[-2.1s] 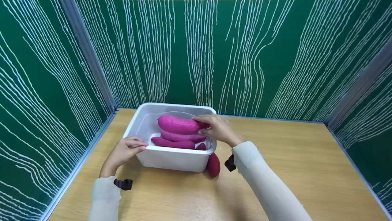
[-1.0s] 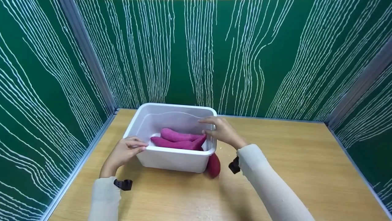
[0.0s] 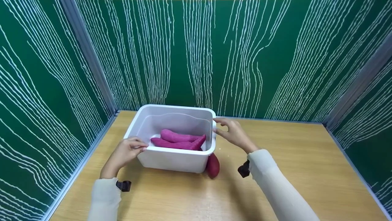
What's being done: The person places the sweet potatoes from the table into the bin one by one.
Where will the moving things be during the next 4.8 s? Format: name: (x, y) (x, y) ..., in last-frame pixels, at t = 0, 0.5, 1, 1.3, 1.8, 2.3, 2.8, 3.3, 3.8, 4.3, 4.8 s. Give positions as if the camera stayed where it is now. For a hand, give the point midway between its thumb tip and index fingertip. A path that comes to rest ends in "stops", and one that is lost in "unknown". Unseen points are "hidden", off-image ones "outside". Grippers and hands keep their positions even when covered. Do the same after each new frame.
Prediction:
right hand: (221, 124) (227, 133) (230, 142) (230, 146) (230, 154) (226, 157) (223, 159) (220, 160) stops

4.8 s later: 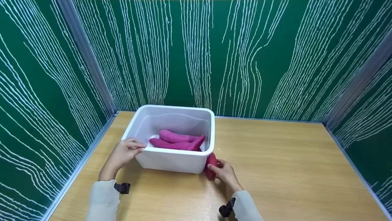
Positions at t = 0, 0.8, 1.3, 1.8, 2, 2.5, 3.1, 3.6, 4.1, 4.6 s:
small dark red sweet potato: (211, 166) (211, 166) (215, 164) (220, 159) (222, 157) (225, 153) (229, 145) (229, 138) (227, 130) (221, 125)
right hand: (219, 161) (221, 161) (224, 159) (229, 155) (232, 154) (235, 149) (238, 142) (239, 136) (236, 128) (230, 123)

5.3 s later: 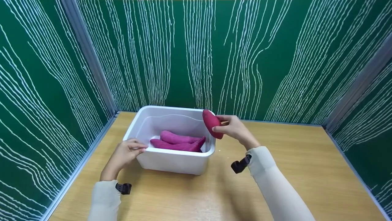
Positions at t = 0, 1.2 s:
small dark red sweet potato: (213, 124) (202, 123)
right hand: (222, 122) (210, 122)

